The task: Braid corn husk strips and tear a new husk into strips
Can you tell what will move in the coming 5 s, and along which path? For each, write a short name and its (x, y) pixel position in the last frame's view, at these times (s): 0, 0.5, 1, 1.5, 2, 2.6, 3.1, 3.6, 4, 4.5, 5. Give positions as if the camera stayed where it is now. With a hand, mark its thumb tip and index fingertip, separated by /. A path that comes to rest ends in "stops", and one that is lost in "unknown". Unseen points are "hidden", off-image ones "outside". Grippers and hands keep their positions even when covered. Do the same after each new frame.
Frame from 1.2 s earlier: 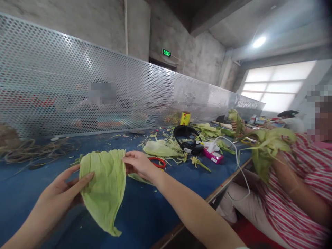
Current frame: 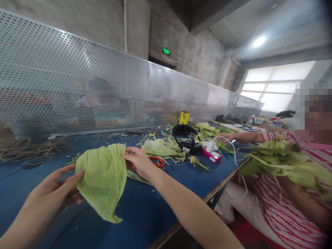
large green corn husk: (103, 180) (98, 189) (95, 188) (99, 194) (96, 193) (95, 191) (94, 192) (93, 194) stops
small pale husk wad: hidden hidden hidden hidden hidden hidden (158, 140) (161, 141) (161, 142) (165, 139) (160, 140)
left hand: (90, 176)/(82, 166) (93, 175)/(85, 167) (86, 175)/(75, 161) (87, 175)/(83, 165) (85, 175)/(80, 164) (84, 174)/(78, 166) (83, 173)/(77, 166) (83, 172)/(79, 165) (83, 173)/(78, 164) (84, 172)/(79, 163) (86, 172)/(80, 163)
right hand: (119, 154)/(119, 154) (151, 151)/(152, 148) (156, 149)/(158, 145) (169, 152)/(171, 150) (158, 143)/(159, 141) (158, 143)/(158, 140) (161, 139)/(162, 136) (162, 142)/(162, 139) (162, 142)/(162, 140) (167, 135)/(161, 140) (159, 141)/(160, 142)

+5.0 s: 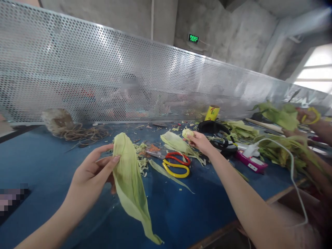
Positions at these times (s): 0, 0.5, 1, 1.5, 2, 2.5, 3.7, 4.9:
large green corn husk: (130, 181) (134, 182) (136, 175) (134, 191) (85, 155) (99, 156) (128, 206) (133, 211)
left hand: (123, 158)/(117, 149) (122, 161)/(118, 152) (115, 157)/(110, 152) (113, 159)/(111, 162) (61, 179)/(44, 200) (56, 199)/(18, 217) (118, 160)/(118, 162) (125, 165)/(114, 171)
right hand: (187, 135)/(186, 137) (183, 139)/(181, 131) (150, 139)/(151, 131) (129, 149)/(130, 147) (104, 162)/(95, 177) unknown

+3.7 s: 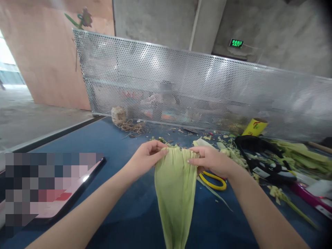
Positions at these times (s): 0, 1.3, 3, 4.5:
large green corn husk: (175, 190) (180, 196) (157, 137) (167, 179)
narrow corn husk strip: hidden hidden (229, 148) (223, 165)
pale curled corn husk: (203, 145) (203, 145) (203, 145) (216, 134)
left hand: (170, 151)/(168, 153) (175, 156)/(165, 159) (134, 121)/(136, 116) (161, 141)/(161, 139)

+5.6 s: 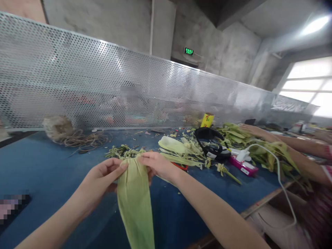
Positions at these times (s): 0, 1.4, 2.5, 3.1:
large green corn husk: (135, 201) (142, 216) (144, 220) (157, 203)
left hand: (131, 166)/(127, 171) (135, 176)/(135, 179) (135, 180)/(132, 185) (133, 170)/(138, 172)
right hand: (135, 161)/(135, 167) (136, 175)/(141, 178) (138, 177)/(138, 183) (147, 164)/(147, 169)

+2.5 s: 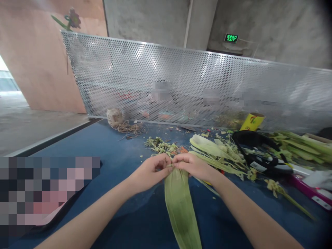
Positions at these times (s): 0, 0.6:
large green corn husk: (181, 206) (193, 196)
left hand: (173, 168)/(170, 172) (173, 158)/(175, 162)
right hand: (175, 166)/(174, 171) (184, 156)/(183, 161)

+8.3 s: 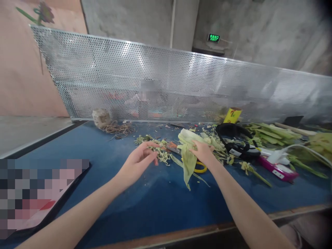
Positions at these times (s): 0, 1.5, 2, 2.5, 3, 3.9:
large green corn husk: hidden (176, 183) (180, 189) (178, 190) stops
left hand: (158, 152)/(159, 149) (162, 163)/(157, 167) (162, 164)/(160, 172) (162, 160)/(162, 166) (160, 161)/(160, 165) (159, 159)/(161, 164)

